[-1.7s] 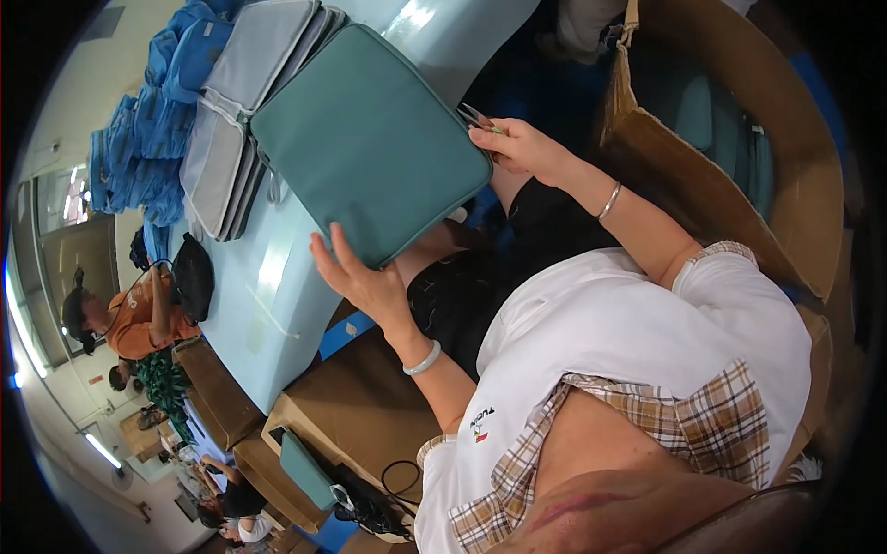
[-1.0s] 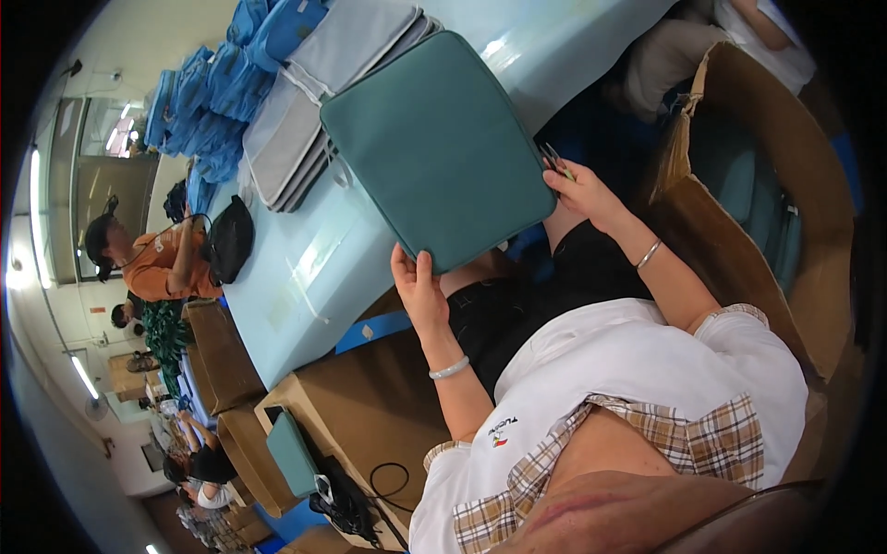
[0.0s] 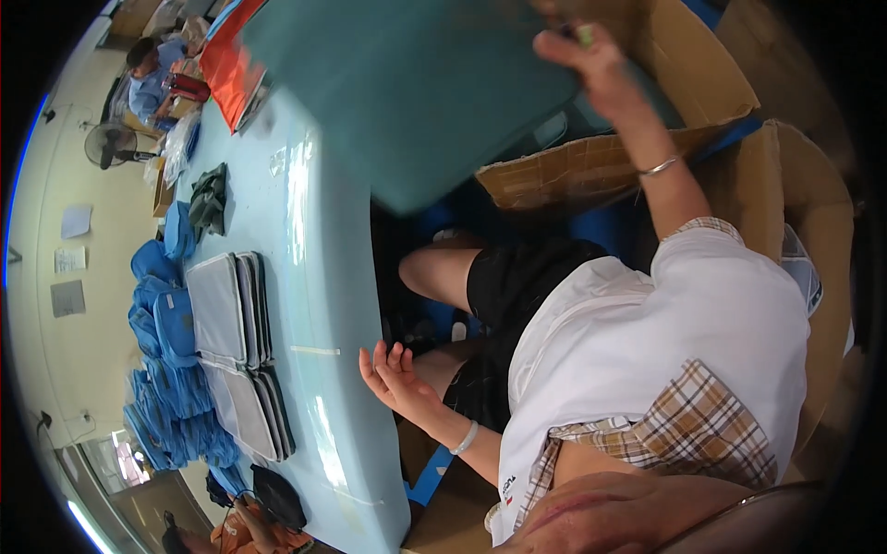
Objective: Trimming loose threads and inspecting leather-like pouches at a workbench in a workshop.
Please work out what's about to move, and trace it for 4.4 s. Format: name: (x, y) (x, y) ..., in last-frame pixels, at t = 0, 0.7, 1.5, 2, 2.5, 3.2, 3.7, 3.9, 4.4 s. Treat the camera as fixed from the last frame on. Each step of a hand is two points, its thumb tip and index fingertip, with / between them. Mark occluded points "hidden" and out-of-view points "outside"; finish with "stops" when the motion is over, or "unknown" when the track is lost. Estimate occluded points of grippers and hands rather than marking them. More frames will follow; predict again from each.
teal zippered pouch: (409, 90) (501, 99) stops
teal zippered pouch with gray lining: (222, 357) (222, 357) (209, 366) (245, 396) (277, 404) (309, 398) stops
small thread snips: (577, 30) (495, 54) (372, 187) hidden hidden (369, 229) (373, 231) (381, 238) (387, 255)
left hand: (376, 364)/(360, 349) (296, 382)/(285, 379) (198, 417)/(200, 419) (280, 436)/(275, 438) (339, 417)/(334, 418) (385, 411)/(377, 413) (385, 399)/(374, 392) (389, 387)/(376, 390) (391, 389)/(386, 390)
right hand: (542, 51)/(532, 31) (480, 61)/(473, 49) (357, 212)/(350, 214) (500, 391)/(427, 376) outside/(509, 528) (371, 239)/(377, 247) (377, 261)/(386, 251) (380, 268)/(389, 251) (386, 265)/(388, 255)

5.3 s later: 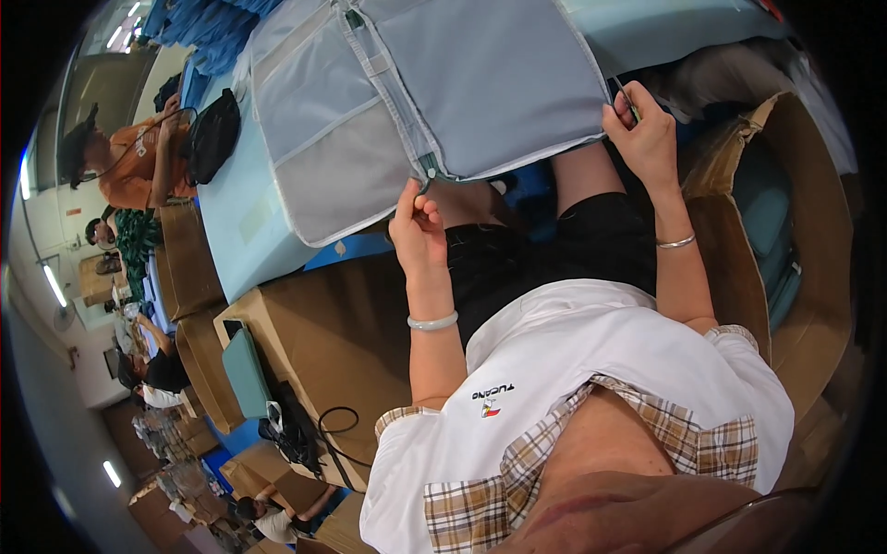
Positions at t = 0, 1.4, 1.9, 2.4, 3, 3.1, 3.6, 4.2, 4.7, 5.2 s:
teal zippered pouch with gray lining: (396, 94) (395, 96) (401, 96) (395, 90) (410, 95) (412, 90) (426, 82) (438, 81) (435, 75) (431, 76)
small thread snips: (622, 101) (618, 102) outside outside outside outside outside outside outside outside
left hand: (403, 181)/(410, 191) (343, 20)/(331, 12) outside (362, 4)/outside (359, 13)/(355, 11) (359, 10)/(354, 11) (337, 33)/(343, 38) (345, 33)/(346, 24) (344, 24)/(334, 24) (284, 90)/(279, 92)
right hand: (608, 105)/(627, 111) (610, 103)/(622, 97) outside outside outside outside outside outside outside outside

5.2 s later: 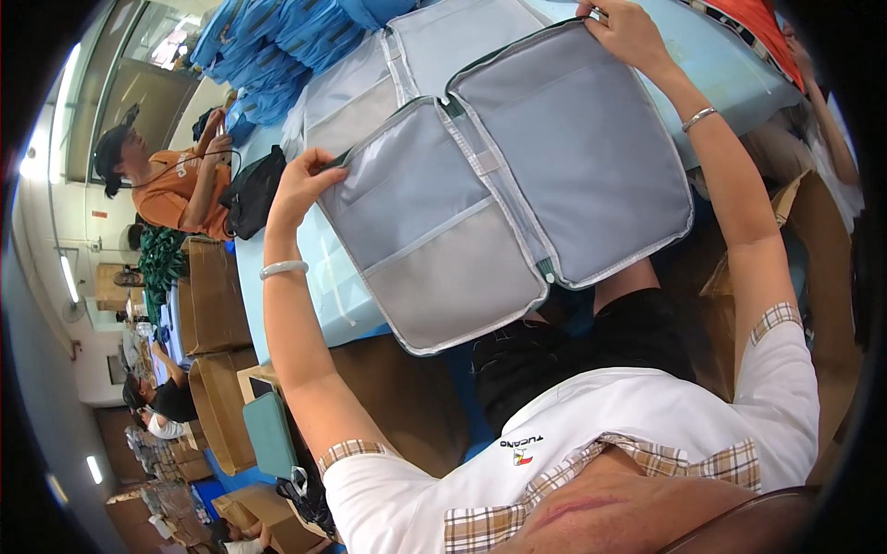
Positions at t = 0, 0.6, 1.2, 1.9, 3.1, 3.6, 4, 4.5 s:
teal zippered pouch with gray lining: (499, 180) (499, 181) (508, 176) (509, 178) (529, 202) (532, 200) (536, 197) (536, 195)
small thread snips: (592, 12) (592, 12) (566, 17) (541, 11) (399, 238) stops
left hand: (345, 166)/(338, 165) (324, 175)/(320, 173) (342, 191)/(340, 192) (350, 210)/(357, 203) (371, 223)/(377, 215) (377, 225)/(382, 222) stops
right hand: (593, 16)/(587, 12) (588, 13)/(585, 10) (570, 17)/(569, 12) (535, 17)/outside (399, 248)/(411, 229) (402, 243)/(414, 226) stops

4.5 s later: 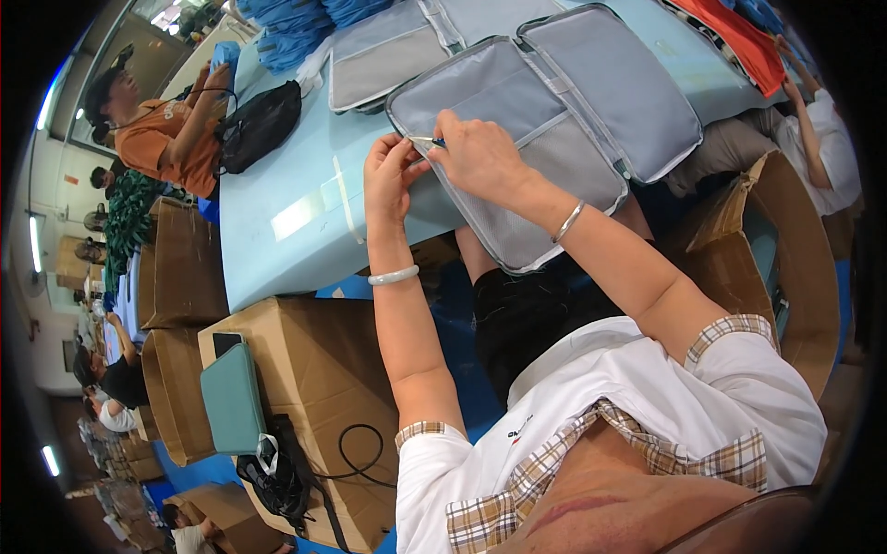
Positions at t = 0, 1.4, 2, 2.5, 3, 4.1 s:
teal zippered pouch with gray lining: (560, 119) (560, 110) (648, 59) (643, 91) (579, 79) (559, 88)
small thread snips: (430, 141) (530, 251) (725, 121) (727, 161) (654, 173) (674, 129)
left hand: (404, 138)/(407, 137) (379, 116)/(379, 117) (546, 135)/(553, 147) (625, 122)/(620, 134) (591, 124)/(574, 119) (502, 140)/(503, 129)
right hand: (436, 150)/(449, 135) (546, 241)/(549, 232) (705, 118)/(700, 120) (715, 150)/(709, 155) (633, 172)/(652, 176) (665, 124)/(671, 127)

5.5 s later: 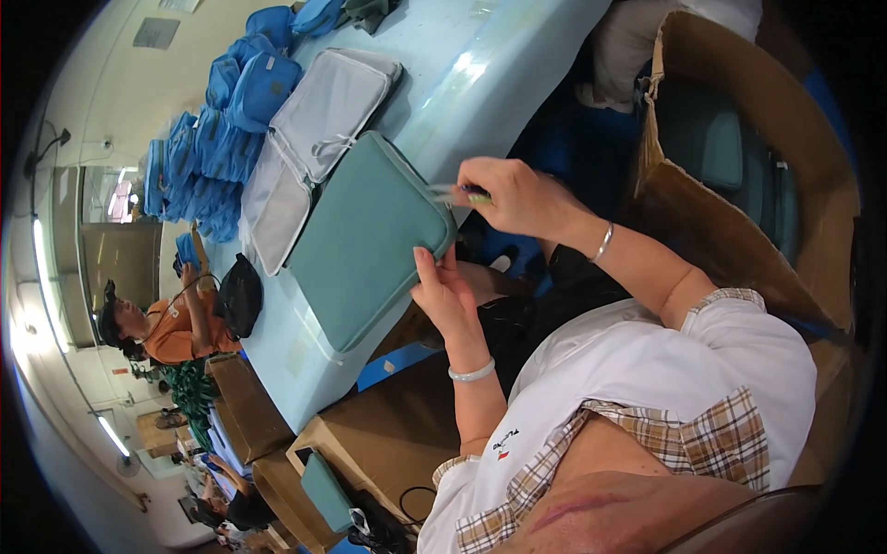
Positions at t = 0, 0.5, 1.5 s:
teal zippered pouch with gray lining: (369, 238) (375, 271) (382, 293)
small thread snips: (464, 194) (463, 183) (478, 232)
left hand: (414, 251)/(416, 233) (388, 349)/(402, 326) (446, 329)/(447, 310)
right hand: (459, 196)/(470, 186) (449, 185)/(462, 173) (464, 254)/(454, 239)

